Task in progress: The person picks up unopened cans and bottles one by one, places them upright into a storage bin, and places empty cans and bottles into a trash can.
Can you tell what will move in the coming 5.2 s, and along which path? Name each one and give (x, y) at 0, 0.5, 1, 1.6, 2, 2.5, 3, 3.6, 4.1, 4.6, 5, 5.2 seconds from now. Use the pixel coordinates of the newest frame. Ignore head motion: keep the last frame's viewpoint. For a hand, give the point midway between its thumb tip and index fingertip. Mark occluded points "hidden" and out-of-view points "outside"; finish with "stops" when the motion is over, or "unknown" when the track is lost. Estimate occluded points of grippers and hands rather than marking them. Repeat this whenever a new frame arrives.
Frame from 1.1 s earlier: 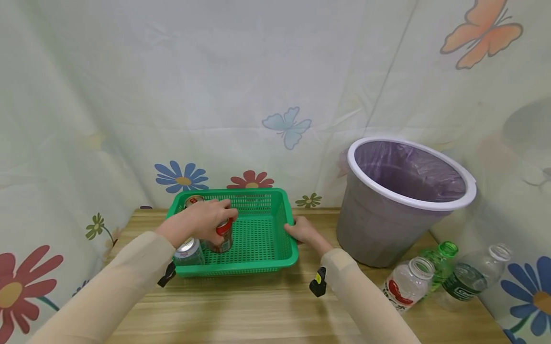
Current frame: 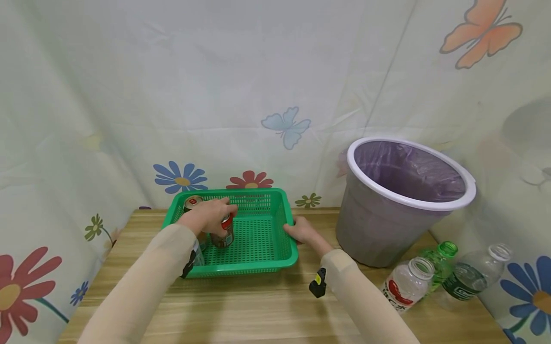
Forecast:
red soda can: (224, 232) (225, 232) (224, 232) (224, 230) (224, 227) (224, 222) (223, 219) stops
left hand: (237, 224) (238, 224) (234, 226) (236, 224) (236, 221) (234, 217) (234, 211) (232, 206) (233, 207) (234, 207) (237, 206) (239, 205)

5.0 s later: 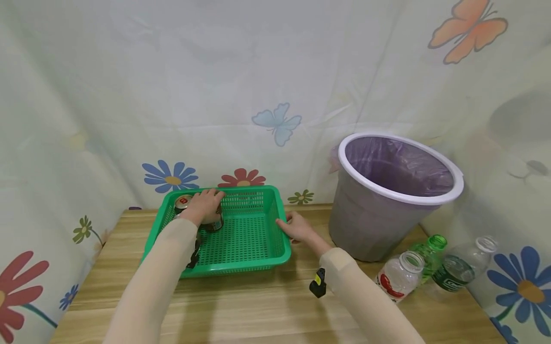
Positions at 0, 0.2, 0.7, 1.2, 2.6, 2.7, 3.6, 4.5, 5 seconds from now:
left hand: (230, 204) (231, 204) (239, 207) (256, 214) (314, 207) (319, 203) (335, 164) (348, 160) (349, 159)
right hand: (284, 219) (287, 219) (293, 221) (291, 242) (347, 263) (354, 264) (419, 268) (434, 272) (431, 279)

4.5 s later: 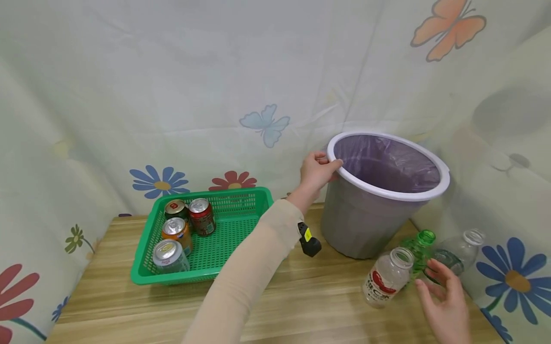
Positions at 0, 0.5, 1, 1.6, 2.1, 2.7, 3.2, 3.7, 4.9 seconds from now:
clear bottle with red cherry label: (387, 278) (387, 278) (387, 278) (387, 278) (388, 277) (389, 275) (388, 274) (386, 273) (391, 267)
right hand: (424, 267) (421, 274) (410, 278) (400, 277) (395, 273) (389, 273) (389, 273) (388, 271) (392, 267)

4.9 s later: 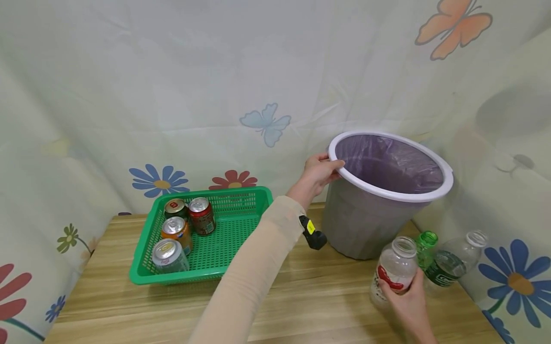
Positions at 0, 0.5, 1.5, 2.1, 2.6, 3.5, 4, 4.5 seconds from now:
clear bottle with red cherry label: (393, 273) (403, 269) (421, 247) (437, 227) (445, 209) (444, 176) (452, 152) (439, 138)
right hand: (393, 268) (403, 265) (422, 243) (435, 225) (442, 210) (438, 178) (445, 155) (431, 140)

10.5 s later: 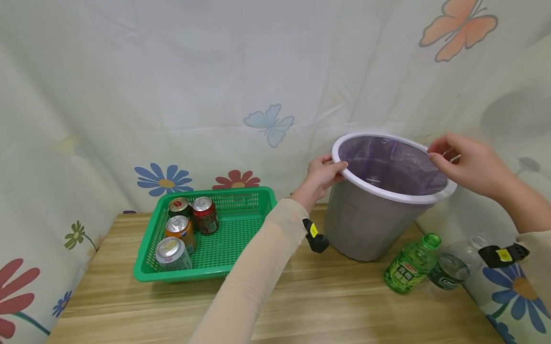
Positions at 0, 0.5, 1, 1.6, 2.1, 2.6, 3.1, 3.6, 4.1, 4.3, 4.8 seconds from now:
right hand: (428, 157) (443, 170) (454, 184) (457, 201) (461, 215) (462, 224) (456, 240) (445, 252) (440, 257) (436, 258) (428, 254)

